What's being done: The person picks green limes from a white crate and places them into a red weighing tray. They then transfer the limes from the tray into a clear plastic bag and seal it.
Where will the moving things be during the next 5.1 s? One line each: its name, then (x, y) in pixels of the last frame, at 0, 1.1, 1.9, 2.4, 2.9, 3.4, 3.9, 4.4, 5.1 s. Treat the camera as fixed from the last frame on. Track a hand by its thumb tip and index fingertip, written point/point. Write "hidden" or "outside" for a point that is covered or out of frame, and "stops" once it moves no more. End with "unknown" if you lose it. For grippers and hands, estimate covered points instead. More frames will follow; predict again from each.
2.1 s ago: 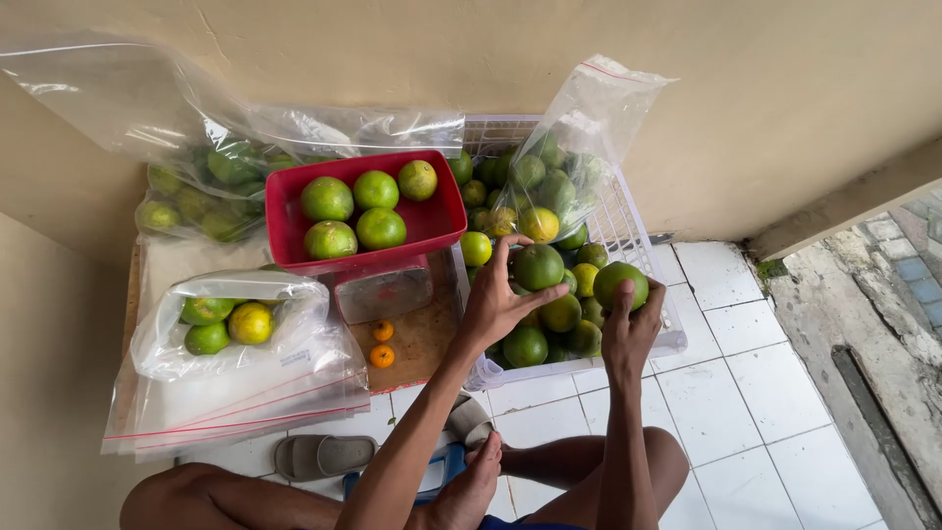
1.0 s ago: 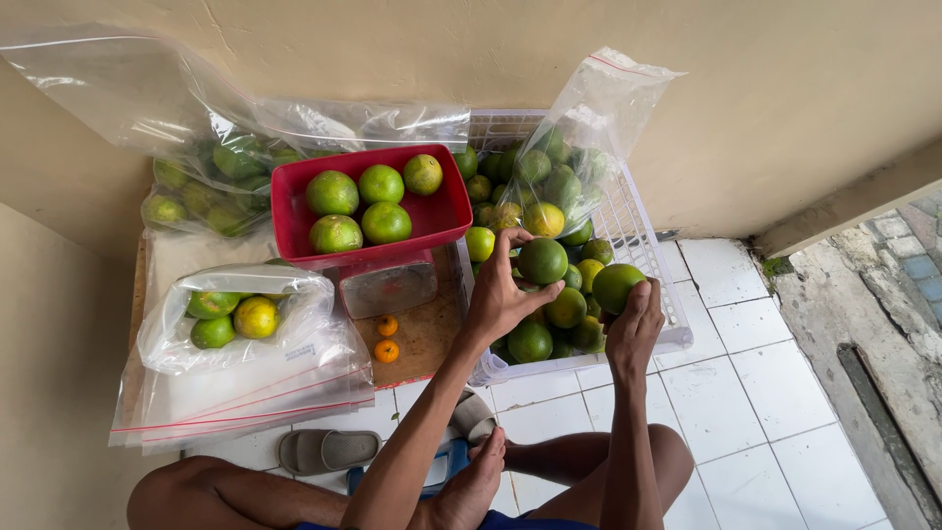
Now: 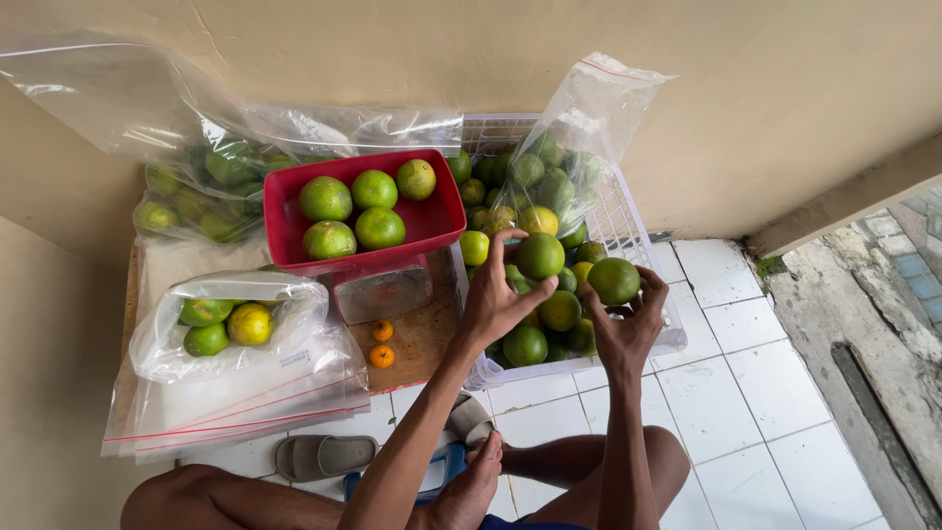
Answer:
left hand: (555, 284)/(523, 233) (529, 256)/(537, 254) (559, 297)/(543, 242) (525, 251)/(525, 243) (552, 294)/(541, 238) (521, 247)/(523, 251) (554, 278)/(529, 236) (536, 259)/(524, 230) (569, 294)/(545, 238)
right hand: (584, 287)/(639, 266) (620, 286)/(612, 276) (579, 297)/(636, 263) (636, 288)/(616, 282) (582, 292)/(632, 258) (650, 283)/(639, 267) (629, 285)/(632, 270) (647, 286)/(625, 265) (569, 299)/(612, 263)

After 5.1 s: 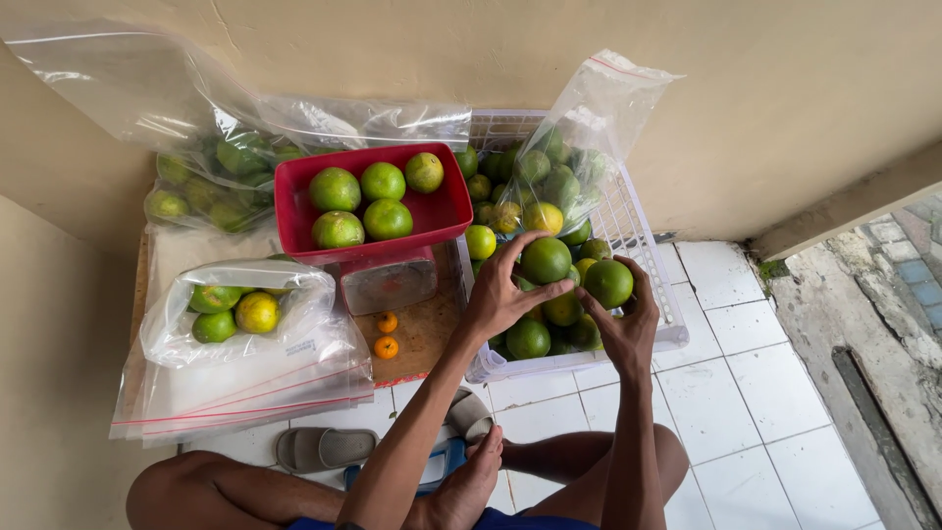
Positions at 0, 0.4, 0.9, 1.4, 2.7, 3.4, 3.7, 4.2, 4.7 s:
left hand: (574, 285)/(551, 230) (562, 274)/(542, 227) (560, 274)/(538, 225) (563, 270)/(539, 222) (561, 268)/(537, 222) (521, 246)/(530, 243) (555, 262)/(532, 222) (558, 285)/(542, 227) (566, 290)/(535, 226)
right hand: (573, 292)/(617, 257) (574, 291)/(612, 250) (628, 300)/(631, 265) (619, 309)/(615, 268) (597, 294)/(632, 257) (643, 273)/(617, 265) (573, 292)/(622, 263) (572, 294)/(612, 263) (582, 288)/(600, 256)

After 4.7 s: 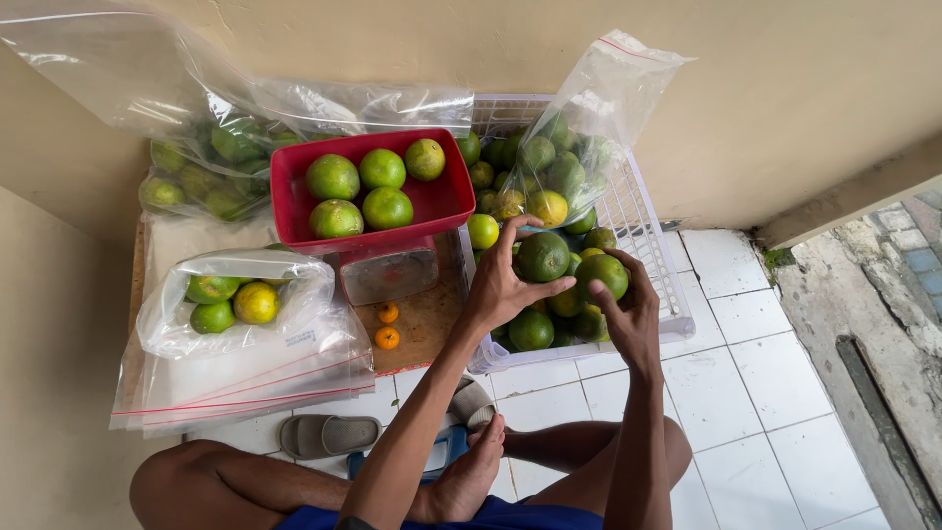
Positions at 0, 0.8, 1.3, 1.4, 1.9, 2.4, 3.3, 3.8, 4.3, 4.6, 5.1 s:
large dark green lime: (542, 258) (548, 270) (549, 244) (553, 246) (537, 248) (528, 238) (535, 250) (536, 250) (534, 250) (537, 247) (567, 269)
oval olive-green lime: (602, 278) (600, 271) (621, 273) (626, 275) (636, 281) (647, 268) (632, 269) (629, 268) (634, 279) (650, 282) (653, 284)
left hand: (573, 283)/(542, 216) (545, 251)/(545, 266) (564, 256)/(543, 217) (568, 269)/(546, 219) (550, 274)/(537, 211) (531, 248)/(527, 209) (543, 266)/(548, 227) (541, 267)/(548, 225) (541, 268)/(545, 225) (534, 255)/(545, 217) (574, 299)/(579, 249)
right hand: (589, 280)/(608, 247) (599, 270)/(625, 258) (597, 280)/(650, 257) (606, 268)/(651, 256) (677, 272)/(644, 256) (664, 264)/(675, 242) (650, 261)/(657, 239) (644, 261)/(653, 241) (677, 269)/(643, 254) (695, 278)/(660, 260) (699, 280)/(663, 264)

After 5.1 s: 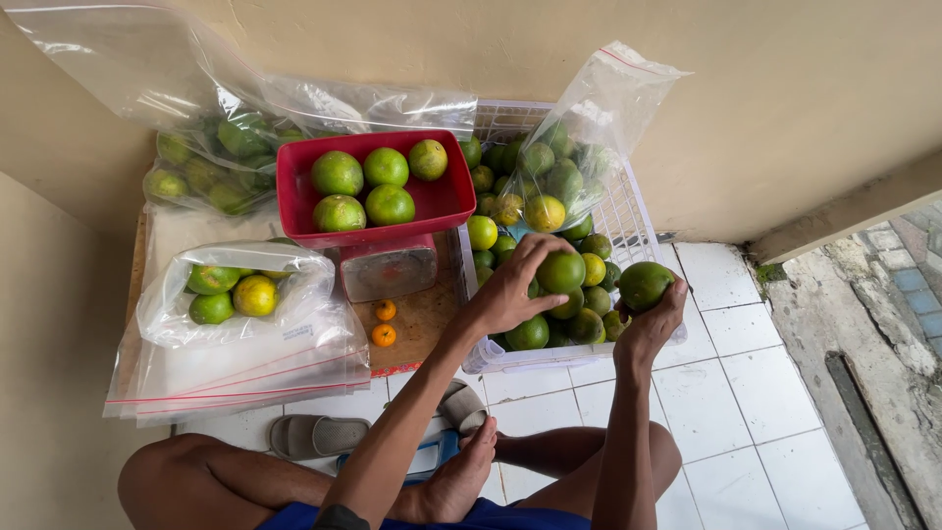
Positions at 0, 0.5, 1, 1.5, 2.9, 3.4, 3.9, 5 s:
large dark green lime: (561, 271) (572, 320) (568, 324) (566, 332) stops
oval olive-green lime: (645, 287) (646, 287) (640, 288) (626, 280) (431, 191) (428, 198) (424, 204) (431, 215)
left hand: (567, 299)/(573, 250) (574, 354)/(580, 297) (573, 358)/(575, 300) (556, 274)/(559, 268) (308, 164)/(319, 150) (323, 185)/(334, 178) (314, 176)/(318, 164) (344, 196)/(351, 182)
right hand: (689, 284)/(655, 268) (689, 288)/(657, 272) (682, 284)/(650, 271) (660, 270)/(635, 271) (418, 194)/(432, 167) (435, 208)/(437, 171) (429, 209)/(435, 174) (405, 247)/(406, 199)

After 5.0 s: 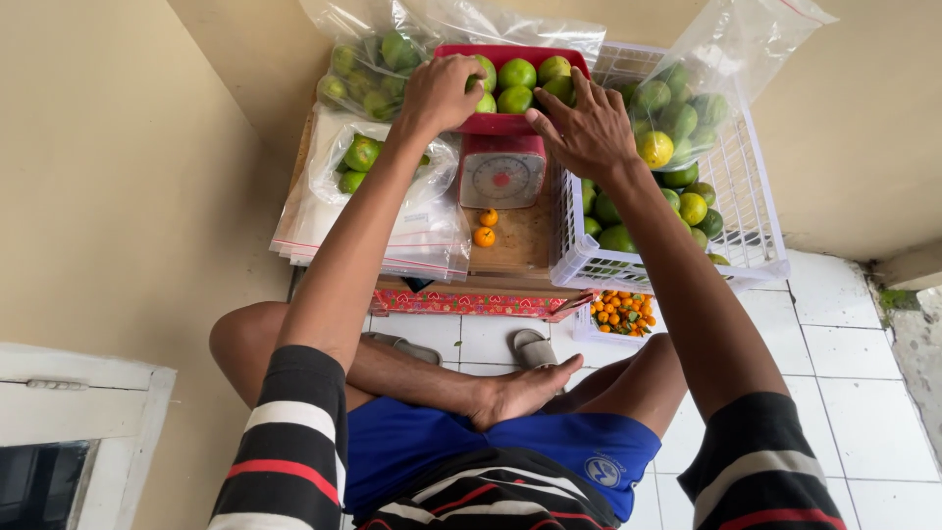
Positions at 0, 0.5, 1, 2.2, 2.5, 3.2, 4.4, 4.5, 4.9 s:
open plastic bag of limes with rolled rim: (377, 165) (377, 165) (377, 165) (377, 165) (375, 164) (374, 159) (388, 188) (389, 188) (388, 173)
left hand: (481, 83)/(488, 75) (476, 94)/(475, 99) (471, 89)/(475, 85) (323, 178)/(297, 146) (331, 174)/(308, 157) (316, 147)/(316, 146) (321, 156)/(326, 163) (323, 155)/(328, 160) (320, 145)/(323, 152)
right hand: (532, 116)/(534, 88) (520, 102)/(526, 86) (525, 96)/(545, 96) (490, 103)/(486, 84) (425, 183)/(440, 156) (415, 148)/(428, 161) (438, 198)/(458, 179) (444, 194)/(452, 188) (456, 168)/(455, 161)

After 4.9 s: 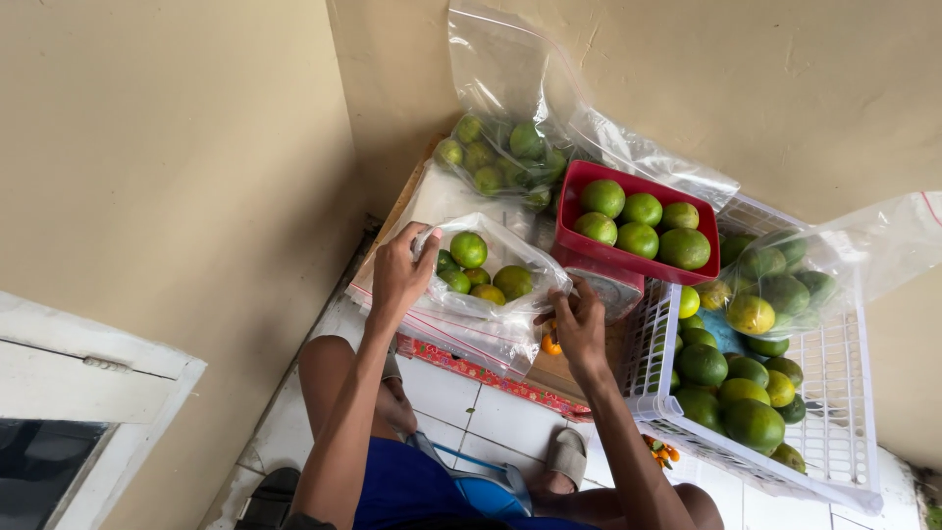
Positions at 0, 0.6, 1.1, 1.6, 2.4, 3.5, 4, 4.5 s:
light green blemished lime: (595, 230) (595, 230) (594, 227) (605, 216) (462, 257) (453, 260) stops
round bright green lime: (602, 199) (602, 199) (602, 199) (602, 199) (602, 199) (604, 202) (630, 177) (487, 268)
right hand: (556, 292)/(554, 279) (564, 295)/(578, 298) (580, 231)/(616, 232) (587, 213)/(631, 223) (465, 287)/(470, 240) (594, 222)/(622, 191) (610, 195)/(653, 171) (484, 300)/(493, 253)

